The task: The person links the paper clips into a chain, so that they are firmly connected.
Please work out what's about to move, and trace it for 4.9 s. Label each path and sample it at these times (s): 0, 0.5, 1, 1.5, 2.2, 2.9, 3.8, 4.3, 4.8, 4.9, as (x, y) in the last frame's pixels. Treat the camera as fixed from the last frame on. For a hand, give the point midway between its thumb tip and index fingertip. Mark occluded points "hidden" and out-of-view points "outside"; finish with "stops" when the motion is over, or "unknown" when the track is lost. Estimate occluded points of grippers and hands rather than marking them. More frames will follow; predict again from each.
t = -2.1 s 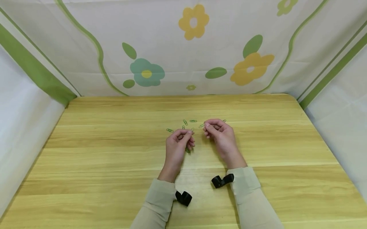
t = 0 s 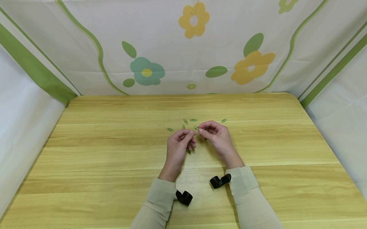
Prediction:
green paper clip: (224, 120) (224, 120) (224, 120) (224, 120) (224, 120) (223, 121) (221, 124) (223, 117) (214, 116) (212, 117)
right hand: (199, 129) (202, 127) (201, 127) (199, 129) (227, 118) (224, 122) (225, 126) (225, 118) (215, 119) (213, 120)

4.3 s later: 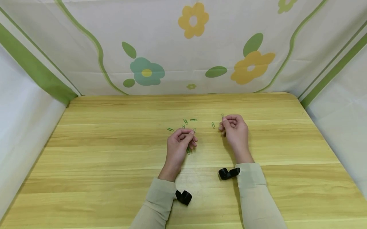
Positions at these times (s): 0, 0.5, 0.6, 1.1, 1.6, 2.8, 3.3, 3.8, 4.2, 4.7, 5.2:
green paper clip: (222, 117) (214, 116) (211, 117) (202, 122) (195, 127) (197, 128) (201, 129) (199, 132) (196, 130) stops
right hand: (225, 118) (215, 119) (213, 120) (203, 125) (198, 130) (201, 127) (203, 126) (204, 126) (221, 119) (213, 126) (213, 128)

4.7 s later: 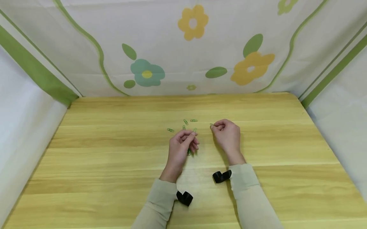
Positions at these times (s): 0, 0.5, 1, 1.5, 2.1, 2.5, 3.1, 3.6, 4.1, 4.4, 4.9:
green paper clip: (212, 126) (210, 127) (209, 126) (202, 123) (196, 129) (196, 129) (197, 130) (197, 130) (199, 130) (202, 131) (201, 134)
right hand: (214, 127) (213, 128) (212, 127) (204, 126) (198, 129) (198, 130) (200, 132) (200, 133) (203, 131) stops

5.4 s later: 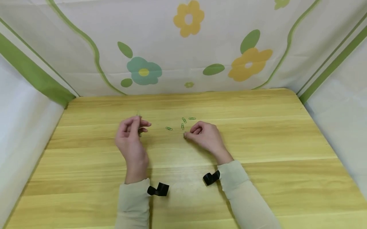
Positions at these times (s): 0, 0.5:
green paper clip chain: (181, 144) (169, 142)
green paper clip: (185, 129) (171, 127)

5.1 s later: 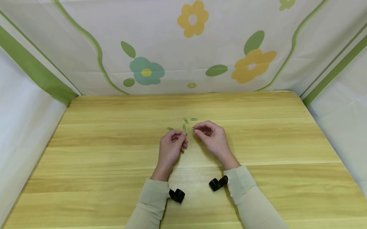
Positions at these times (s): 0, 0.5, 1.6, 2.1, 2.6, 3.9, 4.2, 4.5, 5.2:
green paper clip chain: (186, 134) (187, 135) (186, 134) (190, 137) (187, 133) (137, 147) (145, 147) stops
green paper clip: (191, 131) (190, 133) (190, 133) (191, 133) (188, 131) (168, 126) (178, 130) (181, 130) hidden
green paper clip: (170, 128) (170, 128) (170, 128) (170, 128) (170, 128) (180, 127) (190, 125) (188, 125) (186, 128)
left hand: (186, 134) (187, 136) (186, 134) (189, 134) (185, 132) (168, 129) (178, 131) (181, 132) (182, 133)
right hand: (194, 130) (192, 131) (191, 132) (194, 130) (194, 130) (182, 129) (191, 127) (190, 128) (187, 130)

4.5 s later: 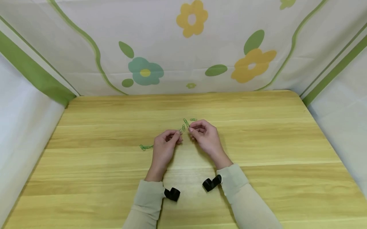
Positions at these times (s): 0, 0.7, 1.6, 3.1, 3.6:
green paper clip chain: (147, 148) (147, 148) (147, 147) (147, 148) (150, 141)
green paper clip: (188, 126) (185, 129) (184, 130) (185, 132) (140, 120)
left hand: (181, 133) (181, 134) (179, 134) (184, 135) (145, 123)

